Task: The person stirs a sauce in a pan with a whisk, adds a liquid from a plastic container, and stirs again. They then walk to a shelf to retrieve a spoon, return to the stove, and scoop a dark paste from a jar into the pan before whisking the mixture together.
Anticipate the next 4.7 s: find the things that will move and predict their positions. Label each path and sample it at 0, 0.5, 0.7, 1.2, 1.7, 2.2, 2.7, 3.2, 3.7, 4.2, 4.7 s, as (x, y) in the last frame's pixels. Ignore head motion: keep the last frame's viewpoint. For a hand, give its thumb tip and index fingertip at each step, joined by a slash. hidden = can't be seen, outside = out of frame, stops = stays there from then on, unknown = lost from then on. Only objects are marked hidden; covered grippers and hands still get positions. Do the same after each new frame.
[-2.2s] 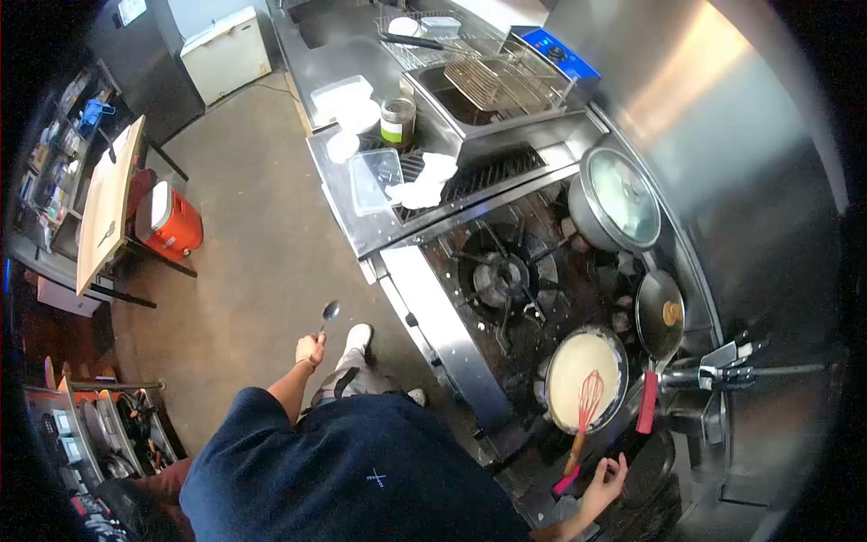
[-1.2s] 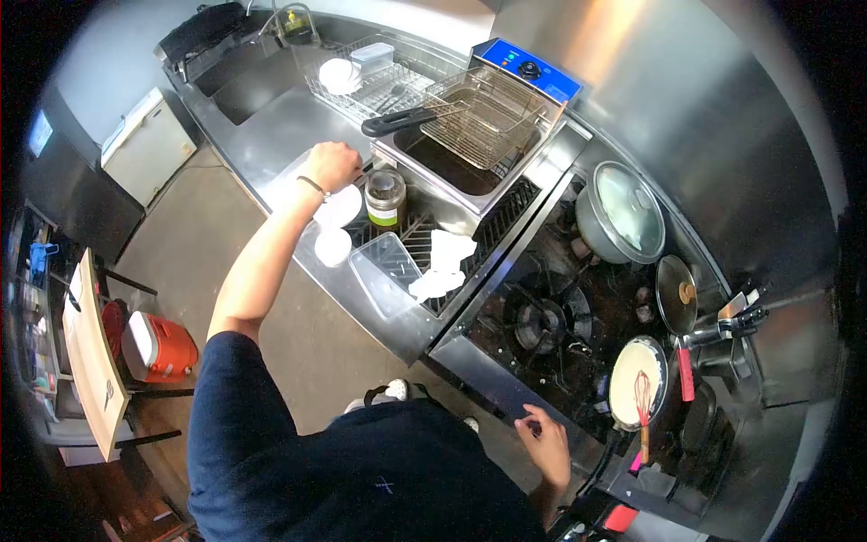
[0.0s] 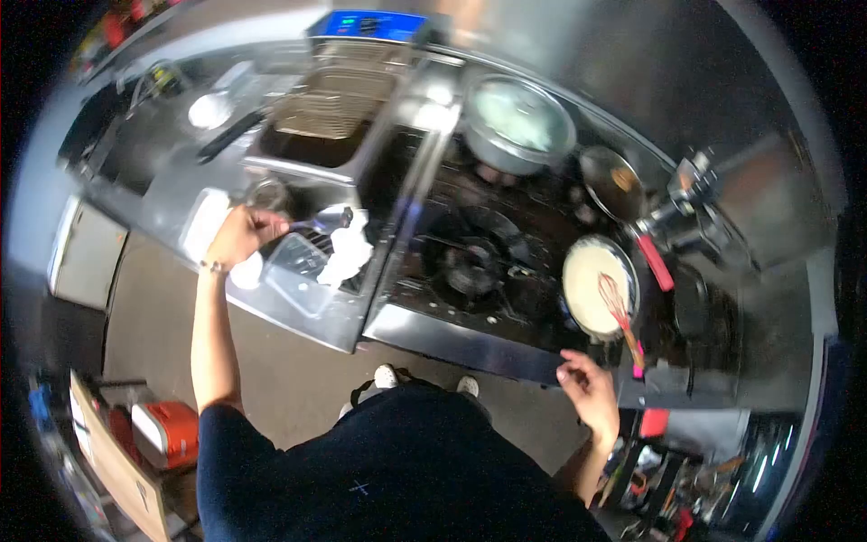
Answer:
metal spoon: (312, 224) (607, 269) (596, 290) (594, 295) (567, 290) (545, 342) (537, 343) (533, 343) (532, 342) (596, 357) (715, 382)
red whisk with wooden handle: (622, 318) (622, 318) (622, 318) (630, 323) (620, 322) (625, 310) (628, 290) (638, 291) (644, 299) (635, 303) (614, 294)
left hand: (283, 228)/(280, 224) (589, 273)/(593, 267) (578, 299)/(584, 294) (585, 305)/(580, 298) (557, 307)/(550, 303) (536, 358)/(530, 359) (528, 359)/(520, 360) (523, 360)/(514, 360) (523, 359)/(515, 358) (525, 359)/(528, 366) (704, 399)/(701, 409)
right hand: (560, 374)/(565, 354) (667, 370)/(673, 361) (660, 368)/(673, 355) (651, 353)/(656, 341) (652, 330)/(651, 324) (659, 313)/(654, 314) (659, 294)/(654, 292) (668, 297)/(663, 297) (677, 299)/(672, 300) (669, 299)/(663, 301) (650, 297)/(646, 296)

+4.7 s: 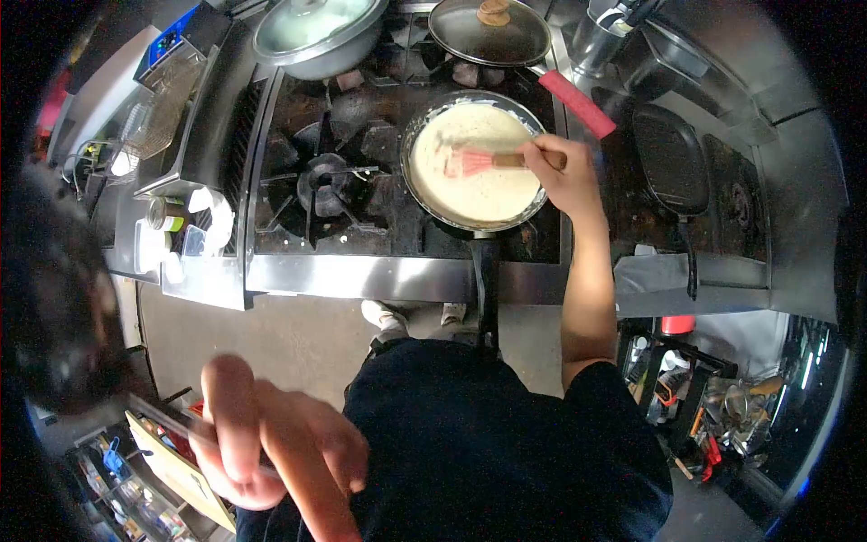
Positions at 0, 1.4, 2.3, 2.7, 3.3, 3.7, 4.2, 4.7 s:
metal spoon: (129, 400) (366, 272) (359, 261) (351, 263) (366, 273) stops
red whisk with wooden handle: (494, 161) (548, 168) (540, 185) (560, 158) (547, 134) (520, 129) (530, 123) (494, 157)
left hand: (188, 432)/(233, 457) (356, 299)/(361, 315) (346, 293)/(352, 309) (338, 295)/(346, 310) (353, 304)/(359, 319) stops
right hand: (529, 150)/(528, 151) (579, 161)/(581, 163) (548, 164)/(559, 166) (579, 142)/(589, 152) (569, 129)/(571, 133) (546, 130)/(544, 131) (556, 112)/(553, 116) (538, 130)/(531, 138)

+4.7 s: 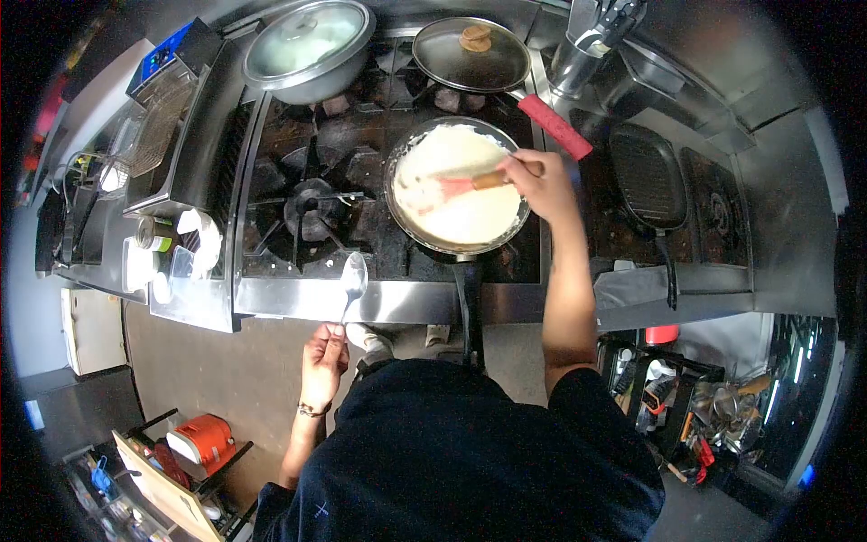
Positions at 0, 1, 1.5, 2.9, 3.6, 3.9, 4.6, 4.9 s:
red whisk with wooden handle: (474, 183) (540, 193) (507, 197) (503, 200) (487, 195) (475, 187) (520, 199) (486, 182)
right hand: (516, 156)/(509, 163) (576, 165)/(571, 173) (554, 173)/(548, 177) (530, 208)/(537, 217) (526, 177)/(529, 184) (514, 168)/(517, 172) (553, 169)/(553, 177) (523, 156)/(523, 164)

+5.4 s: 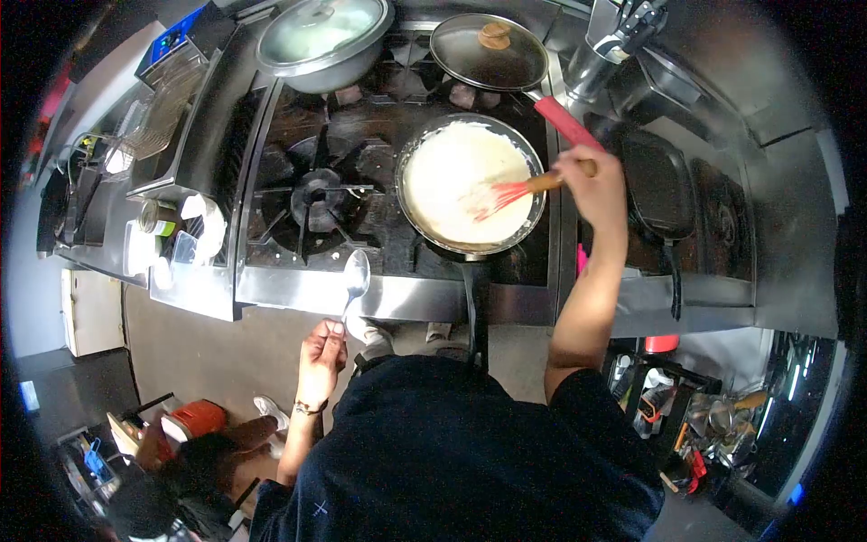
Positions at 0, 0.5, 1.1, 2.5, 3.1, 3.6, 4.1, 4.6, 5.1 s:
metal spoon: (351, 297) (359, 297) (361, 297) (377, 292) (375, 296) (371, 295) (373, 296) (373, 297) (368, 301)
red whisk with wooden handle: (530, 186) (521, 170) (527, 186) (526, 211) (518, 203) (557, 184) (512, 202) (530, 150) (508, 142)
left hand: (338, 326)/(343, 341) (346, 324)/(349, 341) (350, 324)/(352, 341) (364, 316)/(365, 334) (362, 320)/(365, 338) (361, 321)/(362, 338) (360, 322)/(363, 340) (359, 322)/(361, 341) (355, 327)/(359, 344)
right hand: (559, 154)/(558, 164) (559, 166)/(557, 168) (571, 176)/(573, 183) (573, 197)/(573, 204) (566, 189)/(571, 197) (588, 180)/(588, 190) (559, 183)/(564, 193) (566, 145)/(564, 155) (535, 137)/(540, 140)

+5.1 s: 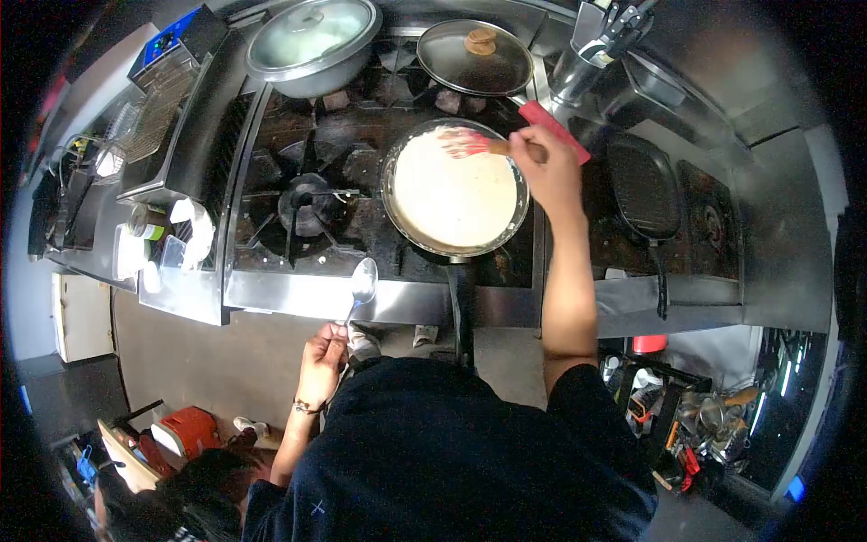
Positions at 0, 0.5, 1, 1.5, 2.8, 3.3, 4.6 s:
metal spoon: (355, 304) (360, 302) (372, 302) (368, 305) (180, 269) stops
red whisk with wooden handle: (492, 146) (493, 195) (476, 222) (498, 230) (463, 202) stops
rectangular plastic container of cream: (123, 251) (123, 251) (123, 251) (123, 251) (123, 251) (123, 251) (101, 262)
left hand: (342, 330)/(346, 346) (346, 325)/(350, 342) (357, 336)/(362, 340) (349, 329)/(352, 347) (177, 286)/(177, 283) (124, 296)/(130, 297) (97, 287)/(100, 279)
right hand: (517, 141)/(523, 143) (514, 212)/(518, 209) (496, 221)/(500, 219) (493, 232)/(508, 234) (479, 269)/(466, 222) (305, 279)/(293, 242) (255, 290)/(252, 265)

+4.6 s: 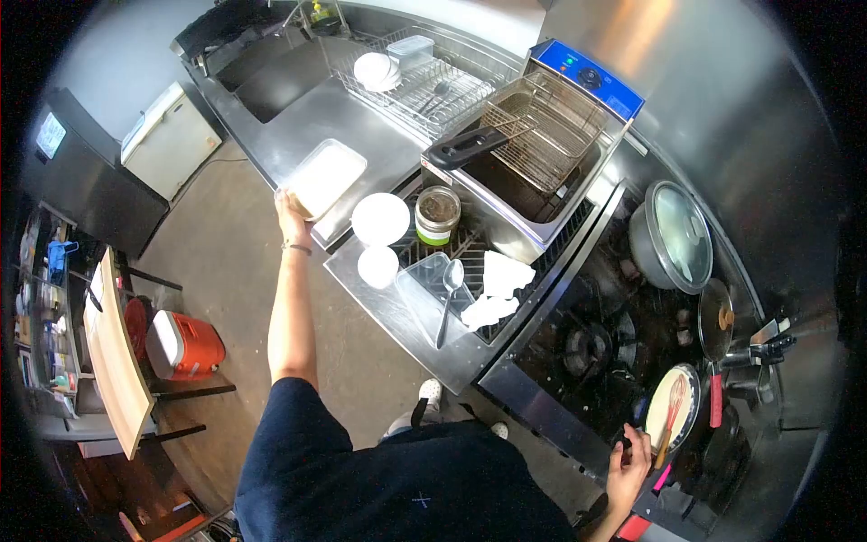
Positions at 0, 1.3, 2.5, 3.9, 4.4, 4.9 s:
red whisk with wooden handle: (669, 423) (669, 423) (690, 450) (696, 454) (719, 441) (702, 454)
rectangular plastic container of cream: (322, 180) (685, 405) (683, 391) (688, 386) (686, 402) (691, 398)
left hand: (283, 194)/(290, 188) (681, 391)/(682, 379) (681, 373)/(681, 363) (682, 374)/(682, 368) (681, 390)/(682, 381) (681, 390)/(685, 379)
right hand: (621, 447)/(629, 429) (666, 493)/(677, 483) (691, 479)/(701, 473) (702, 472)/(712, 467) (722, 464)/(734, 458) (703, 481)/(717, 474)

